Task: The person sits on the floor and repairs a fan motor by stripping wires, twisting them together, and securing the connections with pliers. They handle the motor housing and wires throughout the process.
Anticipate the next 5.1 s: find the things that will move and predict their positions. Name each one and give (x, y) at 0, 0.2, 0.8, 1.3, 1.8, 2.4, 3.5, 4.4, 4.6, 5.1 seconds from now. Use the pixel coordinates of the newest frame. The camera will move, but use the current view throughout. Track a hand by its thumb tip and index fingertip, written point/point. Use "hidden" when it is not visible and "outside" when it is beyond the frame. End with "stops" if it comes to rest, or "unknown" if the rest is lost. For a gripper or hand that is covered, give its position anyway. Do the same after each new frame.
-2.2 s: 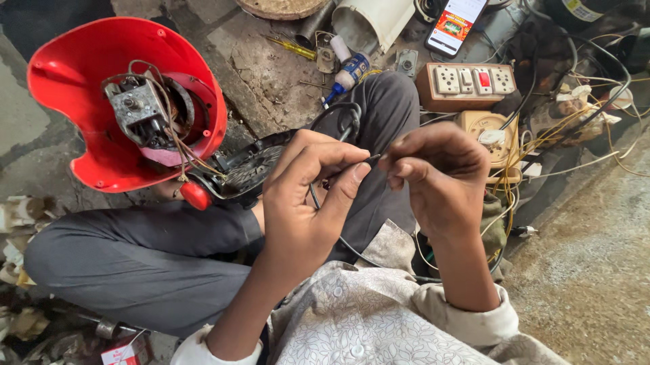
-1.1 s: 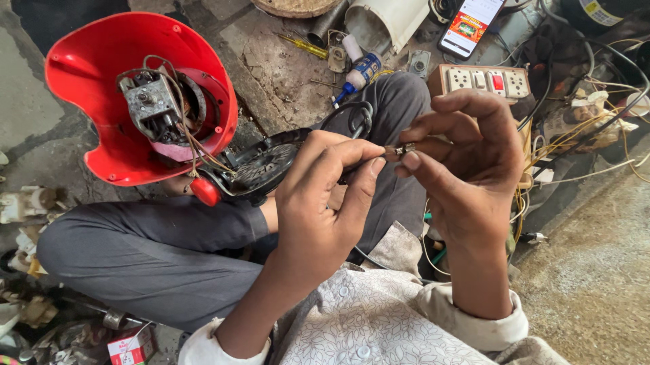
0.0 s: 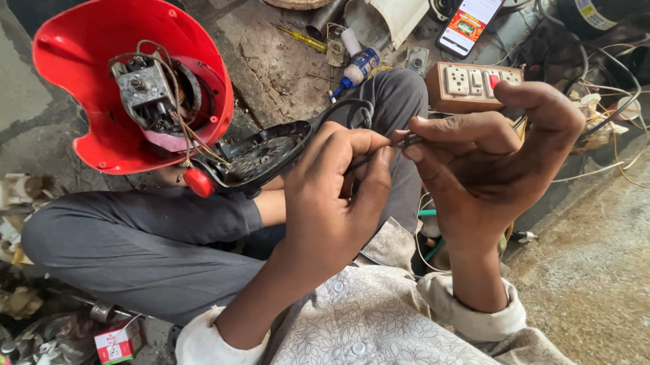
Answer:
black power cord with wire ends: (391, 145) (392, 144) (396, 145) (403, 143) (403, 144) (384, 138) (369, 143) (371, 130) (376, 124) (369, 120)
left hand: (386, 151)/(381, 145) (383, 151)/(381, 143) (389, 151)/(385, 144) (394, 151)/(390, 144) (396, 154)/(391, 149) (376, 154)/(374, 144) (354, 140)/(352, 133) (365, 141)/(365, 131) (369, 133)/(374, 121) (363, 127)/(372, 117)
right hand: (414, 143)/(516, 97) (412, 141)/(507, 109) (416, 145)/(501, 127) (429, 135)/(430, 129) (431, 133)/(423, 129) (406, 129)/(401, 129) (561, 212)/(541, 211) (425, 201)/(481, 209) (434, 198)/(476, 201) (429, 211)/(447, 203)

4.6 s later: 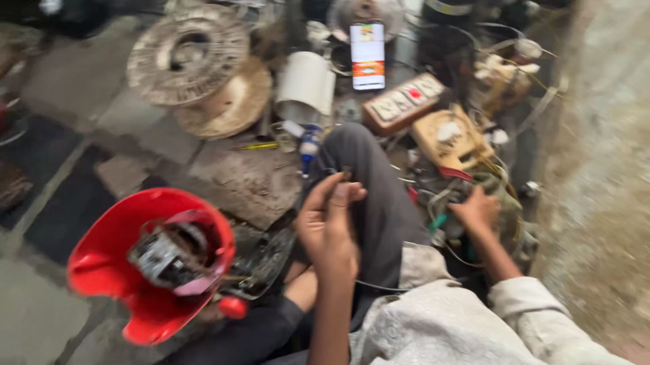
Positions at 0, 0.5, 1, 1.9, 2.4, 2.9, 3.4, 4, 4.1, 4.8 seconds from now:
green-handled long-nose pliers: (439, 221) (442, 231) (445, 241) (403, 165) (382, 186) (374, 193) (374, 195) (372, 198) (374, 196) (390, 183)
black power cord with wire ends: (344, 177) (339, 176) (327, 177) (316, 178) (311, 164) (318, 168) (315, 167) (317, 166) (315, 168) (339, 169)
left hand: (343, 187)/(342, 176) (336, 186)/(338, 175) (322, 185)/(323, 178) (301, 182)/(300, 174) (305, 168)/(308, 165) (308, 167)/(314, 169) (309, 169)/(312, 168) (310, 168)/(312, 169) (308, 170)/(311, 170) (327, 169)/(325, 162)
right hand: (437, 199)/(472, 181) (438, 213)/(449, 198) (428, 210)/(447, 203) (397, 140)/(379, 153) (387, 209)/(383, 210) (392, 221)/(382, 196) (389, 218)/(381, 194) (386, 220)/(384, 201) (383, 216)/(386, 198) (389, 201)/(398, 192)

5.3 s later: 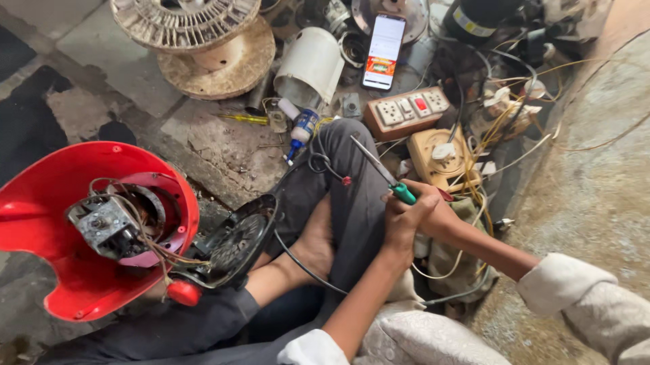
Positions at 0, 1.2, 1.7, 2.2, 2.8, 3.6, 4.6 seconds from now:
green-handled long-nose pliers: (394, 185) (359, 192) (369, 195) (347, 220) stops
black vented base plate with red knob: (236, 243) (236, 243) (236, 243) (236, 243) (236, 243) (252, 238) (306, 250)
black power cord with wire ends: (323, 164) (298, 156) (303, 154) (313, 150) (336, 149) (276, 195) (253, 181)
left hand: (430, 198)/(419, 193) (318, 168)/(296, 151) (301, 149)/(298, 140) (306, 156)/(309, 152) (321, 164)/(325, 154) (228, 272)/(190, 257) (222, 244)/(245, 215)
right hand: (385, 199)/(387, 199) (357, 206)/(364, 196) (378, 217)/(378, 190) (335, 160)/(331, 145) (341, 142)/(341, 146) (274, 202)/(258, 196) (245, 227)/(234, 223)

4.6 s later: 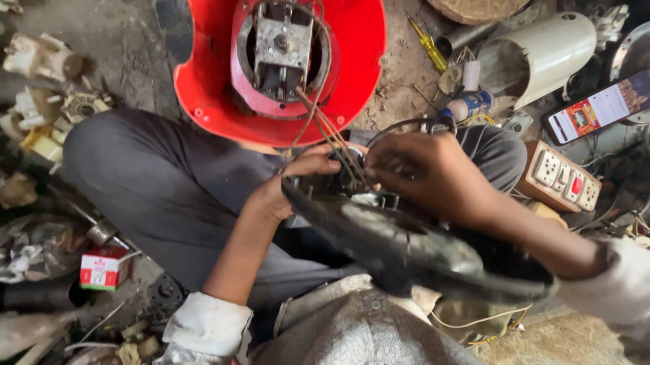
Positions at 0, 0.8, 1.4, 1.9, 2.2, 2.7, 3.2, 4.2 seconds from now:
black vented base plate with red knob: (411, 243) (372, 264) (370, 265) (363, 273) (363, 268) (355, 258) (362, 255) (369, 184)
black power cord with wire ends: (406, 132) (431, 138) (416, 130) (403, 130) (404, 132) (402, 134) (404, 133) (410, 140)
left hand: (337, 163)/(368, 153) (331, 172)/(369, 156) (330, 146)/(366, 157) (328, 149)/(366, 165) (338, 157)/(362, 163) (326, 184)/(358, 157) (327, 165)/(354, 156) (297, 176)/(286, 159)
right hand: (376, 173)/(370, 160) (368, 200)/(369, 184) (358, 198)/(358, 182) (361, 201)/(358, 186) (362, 199)/(358, 184) (370, 206)/(380, 179) (362, 199)/(359, 181) (431, 184)/(432, 181)

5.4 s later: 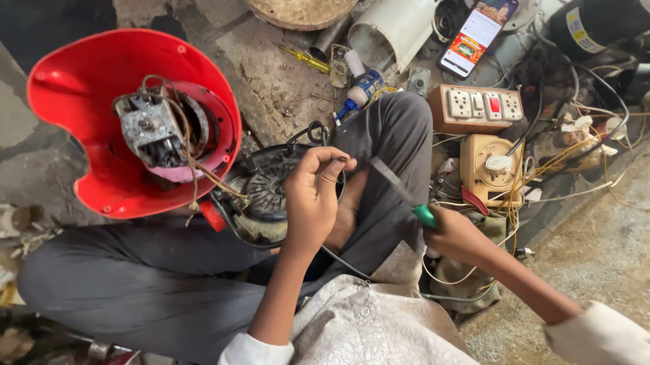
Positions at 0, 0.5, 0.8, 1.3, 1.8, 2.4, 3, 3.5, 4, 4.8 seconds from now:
green-handled long-nose pliers: (416, 209) (399, 198) (404, 194) (407, 194) (403, 192) (405, 186) (394, 202) (394, 202) hidden hidden
black vented base plate with red knob: (269, 193) (269, 193) (269, 193) (269, 193) (269, 193) (269, 193) (269, 193) (288, 181) (354, 205) (370, 223)
black power cord with wire ends: (330, 147) (324, 153) (324, 153) (324, 158) (320, 155) (320, 151) (327, 157) (296, 150) (317, 127) (291, 99)
left hand: (341, 159)/(345, 157) (340, 167)/(340, 163) (339, 170)/(337, 169) (337, 178)/(338, 178) (334, 178)/(336, 179) (332, 171)/(334, 166) (329, 165)/(327, 157) (263, 200)/(227, 185) (262, 200)/(278, 158) (287, 175)/(302, 150)
right hand: (421, 236)/(421, 221) (421, 223)/(415, 174) (428, 217)/(425, 174) (426, 211)/(428, 177) (423, 201)/(424, 177) (432, 208)/(422, 172) (335, 167)/(337, 154) (292, 160)/(284, 154) (309, 146)/(301, 132) (299, 164)/(294, 154)

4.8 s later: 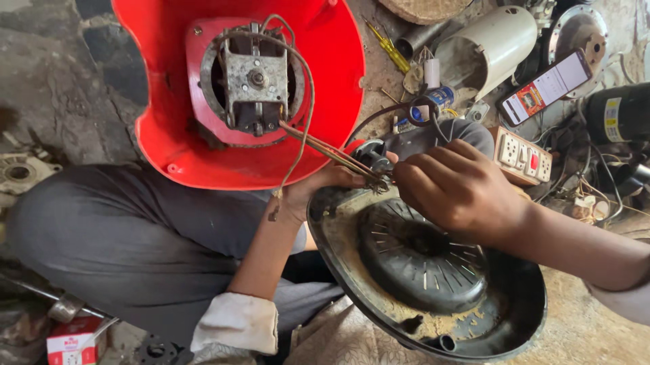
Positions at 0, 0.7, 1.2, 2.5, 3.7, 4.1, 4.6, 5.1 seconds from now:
black vented base plate with red knob: (425, 253) (431, 252) (437, 249) (442, 244) (468, 256) (370, 273) (321, 259) (329, 254)
black power cord with wire ends: (425, 114) (416, 116) (396, 119) (381, 124) (376, 144) stops
left hand: (359, 180)/(380, 158) (362, 177)/(382, 150) (365, 180)/(378, 154) (378, 189)/(381, 149) (336, 153)/(394, 171) (276, 184)/(318, 186) (239, 216)/(270, 201) (248, 217)/(277, 205)
right hand: (399, 183)/(402, 173) (404, 183)/(406, 175) (403, 181)/(400, 176) (406, 170)/(401, 166) (442, 201)/(419, 142) (401, 190)/(391, 160) (354, 195)/(366, 174) (374, 197)/(376, 189)

